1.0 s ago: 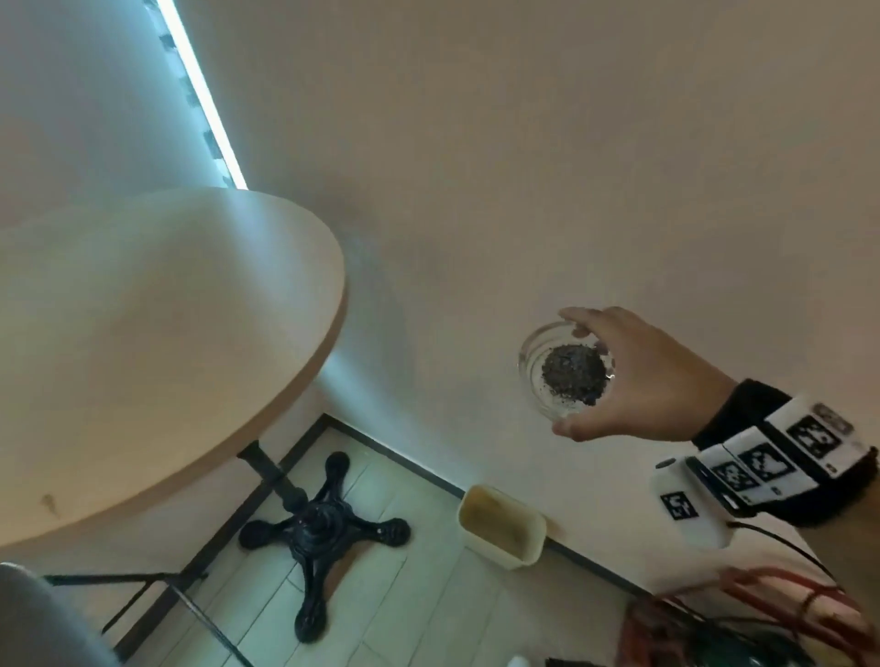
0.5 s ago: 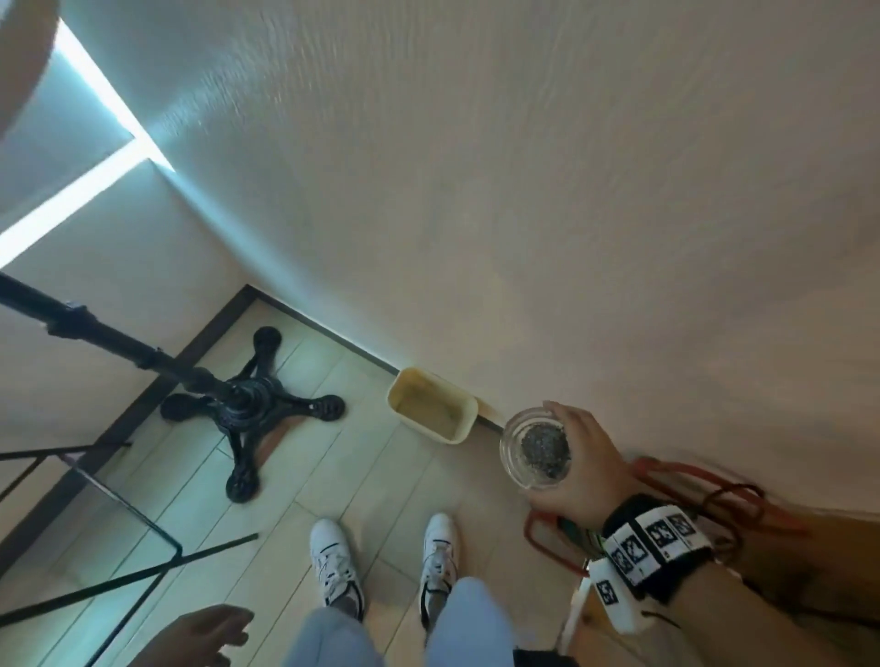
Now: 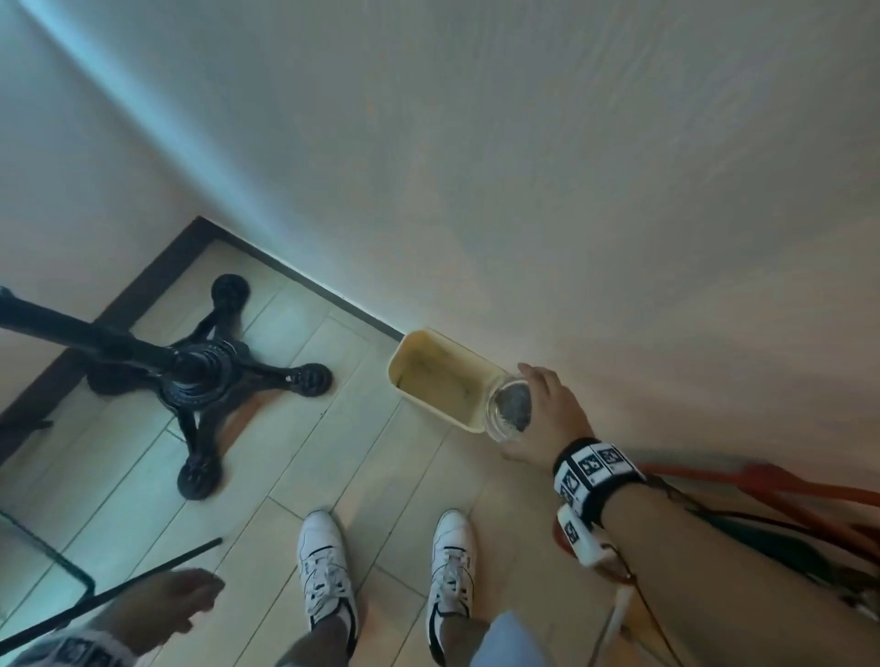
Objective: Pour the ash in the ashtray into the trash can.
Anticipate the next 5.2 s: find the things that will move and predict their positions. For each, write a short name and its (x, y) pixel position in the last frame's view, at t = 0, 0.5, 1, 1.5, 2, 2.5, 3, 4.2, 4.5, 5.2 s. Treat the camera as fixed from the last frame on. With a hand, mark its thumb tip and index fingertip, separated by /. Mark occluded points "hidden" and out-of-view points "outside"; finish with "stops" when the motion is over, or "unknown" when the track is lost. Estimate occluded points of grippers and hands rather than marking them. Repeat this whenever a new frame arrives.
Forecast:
clear glass ashtray: hidden (467, 386) (448, 387) (452, 383) (449, 384) (445, 389) (444, 390) (443, 390) stops

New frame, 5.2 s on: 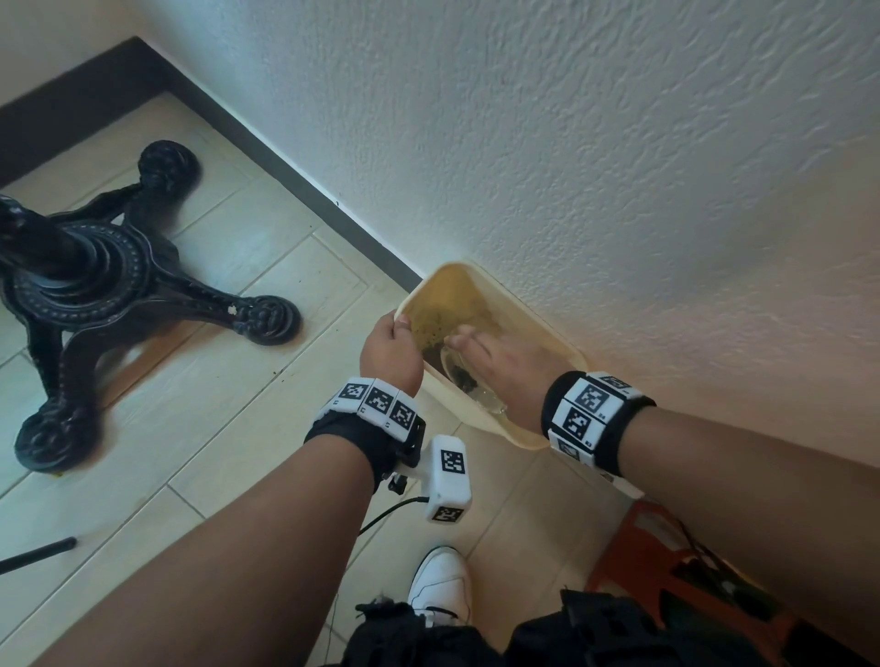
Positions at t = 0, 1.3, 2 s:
clear glass ashtray: (472, 374) (491, 368) (475, 381)
right hand: (510, 392)/(455, 341) (532, 392)/(477, 332) (518, 408)/(452, 361)

